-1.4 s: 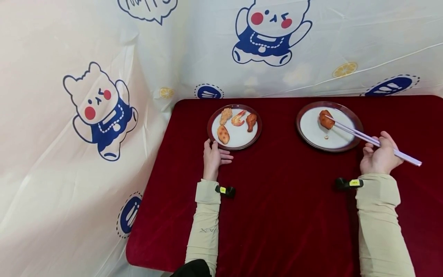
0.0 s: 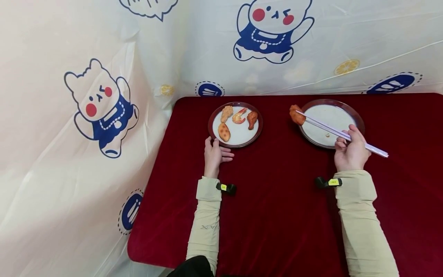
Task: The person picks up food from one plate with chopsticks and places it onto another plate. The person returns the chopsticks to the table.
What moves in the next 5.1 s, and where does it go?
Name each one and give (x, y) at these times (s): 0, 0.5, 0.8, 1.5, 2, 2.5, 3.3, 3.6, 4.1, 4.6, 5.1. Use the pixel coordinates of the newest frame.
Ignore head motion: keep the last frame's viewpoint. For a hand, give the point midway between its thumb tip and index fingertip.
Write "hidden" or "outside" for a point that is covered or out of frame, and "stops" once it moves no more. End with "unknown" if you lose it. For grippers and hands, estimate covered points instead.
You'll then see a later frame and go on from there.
dark brown chicken wing: (297, 115) (274, 120) (265, 123) (254, 127) (245, 131) (241, 133) stops
pair of lavender chopsticks: (342, 134) (317, 134) (307, 135) (295, 136) (284, 138) (278, 138) (279, 138) (279, 137) (278, 137) (283, 137) (301, 138)
right hand: (343, 126) (317, 126) (307, 127) (295, 128) (283, 129) (277, 130) (278, 128) (277, 127) (276, 126) (280, 125) (297, 125)

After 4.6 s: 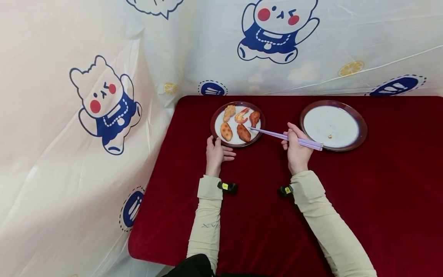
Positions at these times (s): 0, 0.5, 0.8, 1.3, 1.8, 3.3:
pair of lavender chopsticks: (286, 138) (304, 139) (309, 145) (290, 172) (284, 180) (283, 184)
right hand: (283, 126) (300, 126) (300, 135) (275, 176) (278, 189) (282, 195)

